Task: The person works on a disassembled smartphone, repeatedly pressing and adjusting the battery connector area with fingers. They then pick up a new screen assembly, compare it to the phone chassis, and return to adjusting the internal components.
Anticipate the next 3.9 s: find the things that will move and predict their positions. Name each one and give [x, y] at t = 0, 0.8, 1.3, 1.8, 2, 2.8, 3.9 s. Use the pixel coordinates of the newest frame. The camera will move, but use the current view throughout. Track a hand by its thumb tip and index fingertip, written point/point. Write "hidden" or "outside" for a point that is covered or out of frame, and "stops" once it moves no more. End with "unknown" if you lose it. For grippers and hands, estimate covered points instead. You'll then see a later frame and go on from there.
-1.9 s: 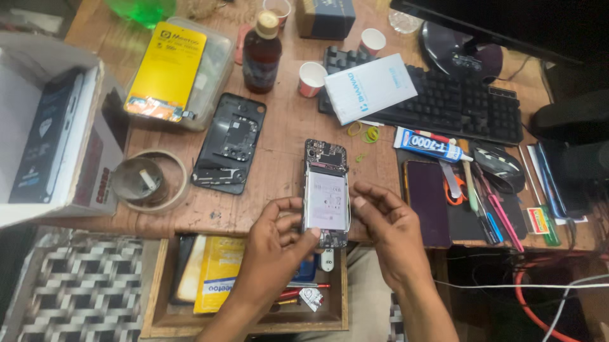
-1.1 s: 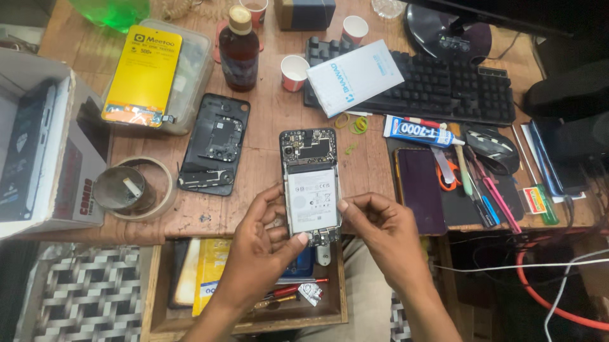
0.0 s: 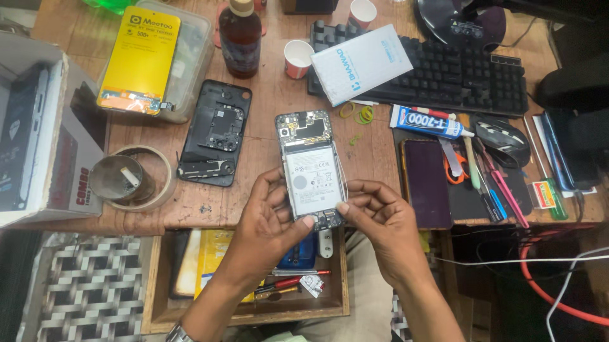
opened smartphone chassis with white battery: [310, 171] [307, 174] [315, 171] [300, 148] stops
left hand: [313, 222]/[295, 169] [312, 203]/[292, 166] [318, 206]/[299, 164] [306, 184]/[283, 149] stops
right hand: [343, 209]/[346, 186] [340, 208]/[342, 187] [346, 205]/[349, 194] [339, 188]/[344, 179] [337, 205]/[339, 190] [325, 205]/[324, 185] [348, 216]/[322, 185]

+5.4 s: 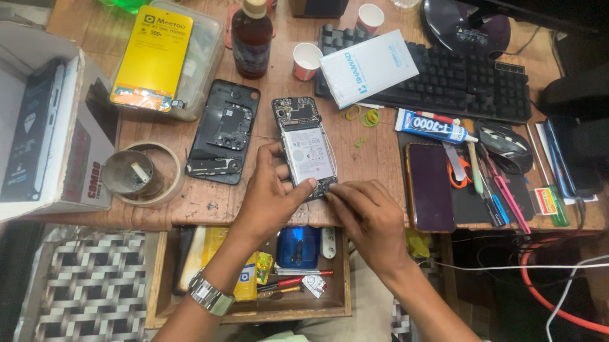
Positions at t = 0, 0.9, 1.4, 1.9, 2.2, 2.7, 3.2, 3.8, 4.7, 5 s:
left hand: [310, 181]/[290, 147] [312, 180]/[288, 144] [312, 179]/[288, 144] [317, 186]/[291, 144] [315, 190]/[290, 144] [314, 190]/[290, 145] [315, 191]/[293, 145] [314, 189]/[292, 145] [315, 193]/[290, 136] [317, 195]/[292, 137]
right hand: [334, 200]/[335, 185] [330, 194]/[335, 185] [330, 194]/[335, 185] [333, 191]/[337, 183] [331, 201]/[330, 184] [336, 195]/[336, 184] [333, 192]/[336, 182] [329, 197]/[333, 187] [334, 194]/[341, 179] [339, 185]/[344, 176]

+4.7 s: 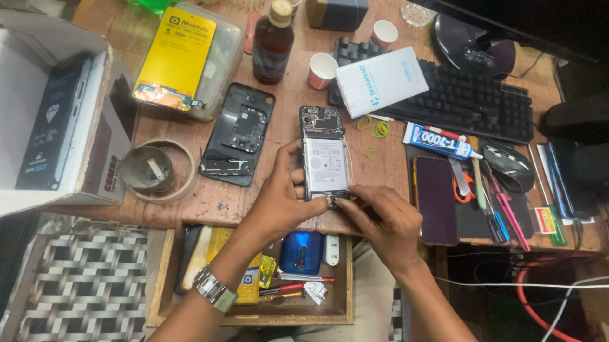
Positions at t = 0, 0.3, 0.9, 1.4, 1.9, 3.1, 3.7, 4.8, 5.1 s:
left hand: [325, 200]/[303, 143] [327, 202]/[304, 144] [332, 211]/[301, 141] [328, 209]/[308, 143] [331, 209]/[309, 146] [329, 190]/[313, 147] [326, 187]/[326, 150] [323, 185]/[324, 168] [316, 192]/[312, 168]
right hand: [344, 203]/[351, 188] [350, 194]/[355, 185] [351, 201]/[350, 192] [346, 200]/[345, 189] [346, 196]/[345, 187] [346, 193]/[345, 184] [345, 195]/[341, 183] [352, 215]/[337, 191] [336, 228]/[334, 198]

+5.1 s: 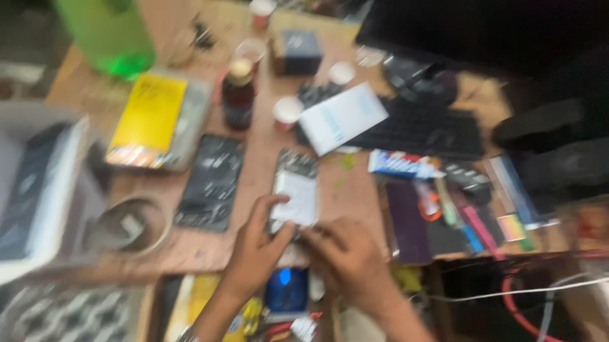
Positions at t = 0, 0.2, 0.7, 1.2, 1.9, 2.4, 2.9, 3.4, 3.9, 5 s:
left hand: [292, 225]/[287, 202] [292, 219]/[285, 189] [284, 217]/[271, 182] [295, 221]/[284, 186] [295, 222]/[283, 183] [295, 221]/[283, 183] [296, 217]/[285, 181] [296, 217]/[281, 182] stops
right hand: [311, 257]/[304, 230] [305, 247]/[305, 223] [308, 247]/[306, 225] [320, 250]/[310, 224] [322, 251]/[313, 224] [321, 246]/[313, 221] [319, 243]/[312, 221] [319, 242]/[311, 220] [315, 234]/[319, 215] [321, 245]/[311, 219]

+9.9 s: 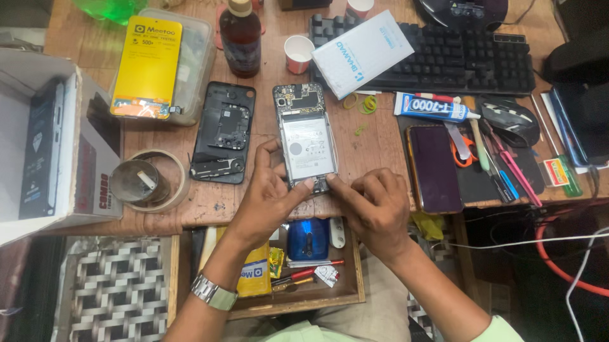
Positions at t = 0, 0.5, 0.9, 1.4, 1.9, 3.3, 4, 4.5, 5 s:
opened smartphone chassis with white battery: [304, 140] [307, 136] [308, 138] [305, 140] [298, 142] [303, 143] [303, 154] [304, 153] [305, 150]
right hand: [341, 198]/[331, 177] [341, 200]/[323, 182] [342, 201]/[324, 181] [339, 200]/[327, 185] [339, 199]/[328, 188] [336, 210]/[323, 192] [339, 197]/[338, 183] [343, 205]/[330, 182] [342, 197]/[343, 181]

